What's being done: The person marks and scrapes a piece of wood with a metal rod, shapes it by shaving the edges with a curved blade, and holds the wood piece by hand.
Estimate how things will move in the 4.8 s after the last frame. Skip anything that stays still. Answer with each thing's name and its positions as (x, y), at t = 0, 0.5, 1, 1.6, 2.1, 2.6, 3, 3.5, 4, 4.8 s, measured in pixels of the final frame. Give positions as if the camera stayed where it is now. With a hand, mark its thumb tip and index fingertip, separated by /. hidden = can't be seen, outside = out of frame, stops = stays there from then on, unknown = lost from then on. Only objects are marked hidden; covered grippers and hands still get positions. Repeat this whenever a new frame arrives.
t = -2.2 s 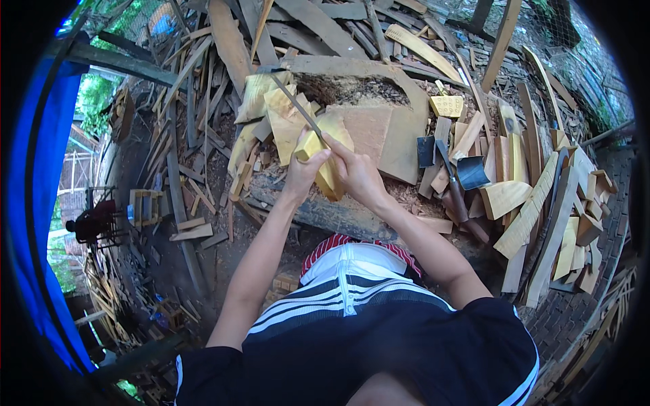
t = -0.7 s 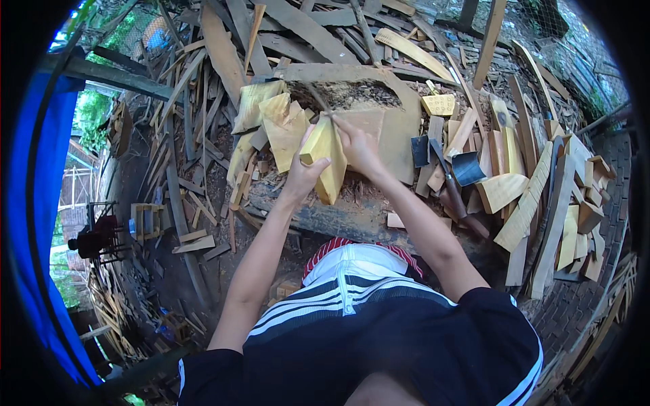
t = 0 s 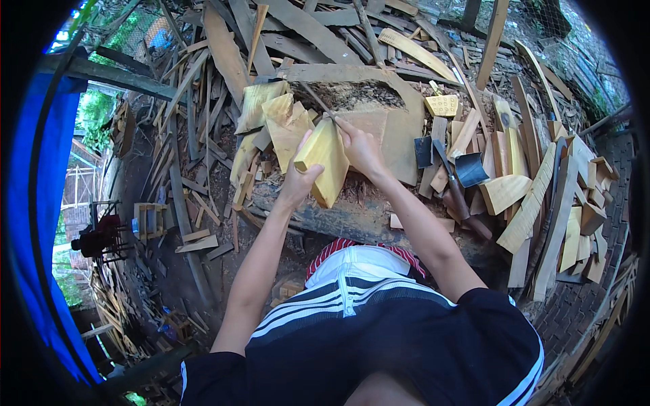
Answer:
rounded yellow wood workpiece: (323, 160) (332, 157) (330, 149) (334, 148) (335, 152) (340, 142) (339, 142) (338, 146) (330, 151) (337, 149)
metal file rod: (316, 99) (349, 104) (336, 105) (344, 103) (340, 106) (340, 101) (339, 106) (337, 107) (336, 107) (359, 115)
left hand: (321, 168)/(311, 133) (332, 171)/(324, 132) (330, 156)/(330, 129) (330, 157)/(330, 131) (337, 163)/(339, 134) (341, 156)/(341, 132) (342, 153)/(339, 137) (340, 156)/(337, 138) (332, 163)/(328, 142) (333, 164)/(331, 142)
right hand: (343, 133)/(336, 120) (364, 126)/(359, 117) (370, 144)/(364, 129) (366, 133)/(359, 119) (372, 140)/(365, 127) (373, 139)/(365, 123) (374, 148)/(363, 126) (371, 146)/(359, 125) (370, 142)/(362, 128) (371, 134)/(365, 121)

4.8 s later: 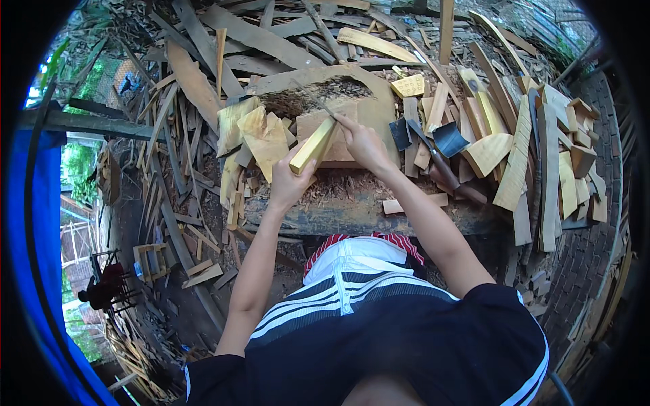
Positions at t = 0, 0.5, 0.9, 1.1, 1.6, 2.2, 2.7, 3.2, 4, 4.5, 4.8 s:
rounded yellow wood workpiece: (314, 147) (308, 148) (309, 152) (309, 153) (312, 153) (311, 164) (308, 157) (313, 138) (313, 133) (300, 134) (303, 137)
metal file rod: (329, 112) (319, 109) (310, 107) (301, 106) (308, 106) (320, 108) (347, 121) (349, 103) (324, 99) (281, 100) (292, 92)
left hand: (313, 162)/(307, 141) (310, 163)/(304, 144) (309, 165)/(302, 147) (307, 166)/(300, 149) (313, 170)/(304, 153) (298, 162)/(293, 155) (269, 154)/(264, 154) (314, 179)/(320, 152) (312, 148)/(310, 127) (305, 139)/(302, 122) (302, 132)/(297, 121)
right hand: (344, 126)/(335, 117) (336, 125)/(328, 113) (335, 133)/(329, 120) (334, 135)/(325, 123) (334, 127)/(327, 117) (351, 129)/(343, 126) (340, 146)/(348, 155) (339, 137)/(343, 144) (347, 120)/(337, 106) (330, 130)/(316, 114) (320, 116)/(313, 104)

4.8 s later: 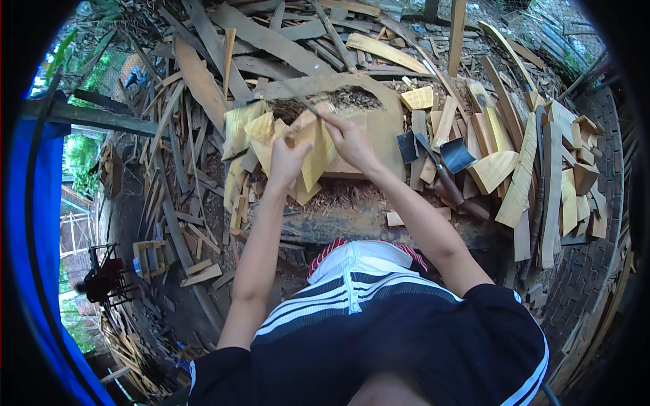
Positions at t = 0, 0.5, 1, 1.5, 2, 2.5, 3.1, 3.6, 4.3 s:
metal file rod: (303, 100) (276, 108) (303, 108) (321, 126) (296, 146) (317, 125) (305, 135) (328, 128) (325, 133)
left hand: (311, 143)/(306, 130) (297, 131)/(300, 125) (293, 128)/(301, 123) (278, 123)/(288, 122) (267, 132)/(276, 129) (264, 130)/(273, 130) (278, 126)/(275, 122) (280, 121)/(276, 119) (271, 125)/(272, 122)
right hand: (330, 126)/(323, 114) (319, 150)/(310, 137) (329, 149)/(322, 134) (344, 162)/(336, 145) (343, 182)/(333, 163) (350, 172)/(342, 154) (349, 176)/(340, 159) (357, 162)/(349, 148) (355, 167)/(347, 155)

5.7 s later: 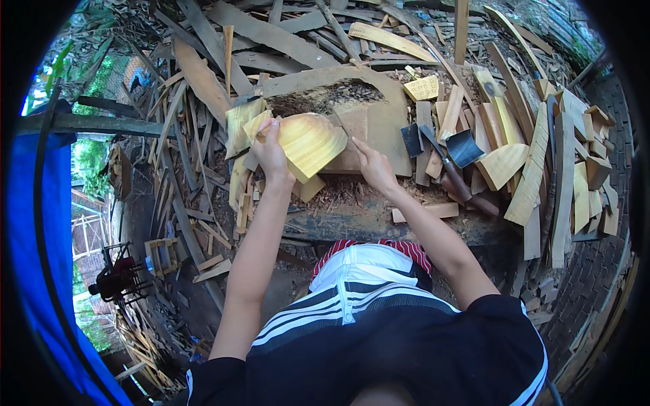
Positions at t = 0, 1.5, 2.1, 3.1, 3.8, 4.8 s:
rounded yellow wood workpiece: (308, 144) (315, 165) (313, 170) (315, 149) (308, 159) (311, 170)
metal file rod: (343, 129) (407, 126) (315, 144) (416, 153) (423, 178) (423, 178)
left hand: (275, 120)/(275, 115) (294, 176)/(291, 167) (287, 164)/(289, 157) (310, 164)/(295, 151) (294, 179)/(284, 168) (316, 201)/(304, 192)
right hand: (359, 153)/(354, 140) (413, 154)/(415, 142) (357, 180)/(351, 159) (420, 180)/(423, 166) (535, 186)/(540, 186) (549, 174)/(558, 168)

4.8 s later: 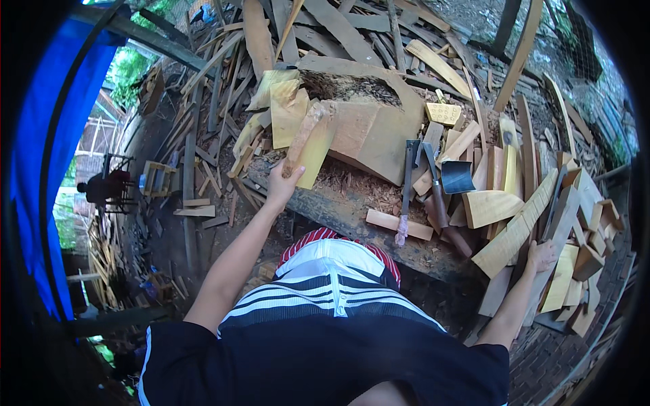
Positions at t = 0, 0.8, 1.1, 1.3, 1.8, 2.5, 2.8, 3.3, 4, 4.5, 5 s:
rounded yellow wood workpiece: (311, 142) (306, 147) (241, 156) (233, 156) (235, 155) (234, 154) (236, 158) (232, 152) (271, 131) (297, 121) (310, 120)
long-handled curved blade: (538, 233) (396, 159) (372, 141) (373, 147) (373, 147) (373, 147) (373, 147) (373, 147) (373, 147) (406, 176) (412, 159)
flat notched yellow wood slab: (287, 114) (287, 114) (287, 114) (287, 114) (288, 119) (279, 172) stops
thick wood block: hidden hidden (265, 127) (265, 127) (265, 127) (269, 107) (268, 110) (228, 93) (281, 120) (302, 141) (302, 141)
left hand: (303, 169)/(297, 159) (297, 171)/(295, 160) (239, 177)/(239, 171) (228, 174)/(230, 170) (228, 172)/(232, 168) (226, 171)/(229, 168) (230, 174)/(232, 170) (227, 169)/(231, 166) (251, 154)/(254, 141) (277, 132)/(277, 115) (287, 130)/(293, 105)
right hand: (537, 244)/(549, 242) (407, 177)/(416, 166) (376, 165)/(380, 150) (312, 147)/(330, 143) (305, 147)/(309, 145) (288, 120)/(319, 90) (290, 133)/(316, 98) (308, 83)/(311, 93) (362, 137)/(384, 114) (393, 201)/(412, 190) (394, 191)/(403, 194)

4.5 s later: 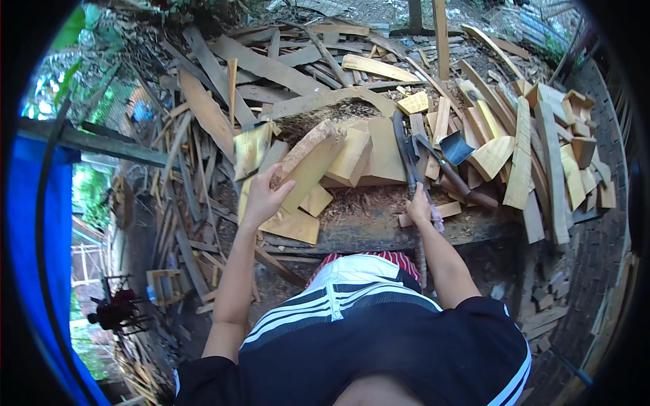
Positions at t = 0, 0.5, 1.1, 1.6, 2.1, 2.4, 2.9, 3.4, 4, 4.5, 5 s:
rounded yellow wood workpiece: (308, 162) (321, 156) (332, 162) (334, 163) (335, 163) (338, 163) (321, 169) (323, 165) (326, 156) (325, 159) (322, 181)
long-handled curved blade: (409, 173) (417, 152) (366, 121) (368, 124) (366, 118) (376, 72) (364, 117) (359, 145) (370, 137) (362, 137) (358, 139)
left hand: (295, 180)/(284, 165) (305, 173)/(298, 149) (321, 183)/(308, 155) (322, 173)/(308, 143) (328, 175)/(318, 142) (329, 178)/(316, 146) (306, 169)/(291, 138) (297, 141)/(284, 122) (301, 134)/(287, 105) (305, 139)/(292, 106) (277, 182)/(300, 182)
right hand: (409, 200)/(419, 182) (414, 186)/(421, 186) (383, 162)/(388, 136) (388, 157)/(388, 137) (384, 154)/(383, 132) (388, 122)/(390, 90) (389, 170)/(389, 148) (380, 180)/(379, 159) (387, 170)/(383, 147) (381, 169)/(378, 147) (379, 175)/(377, 152)

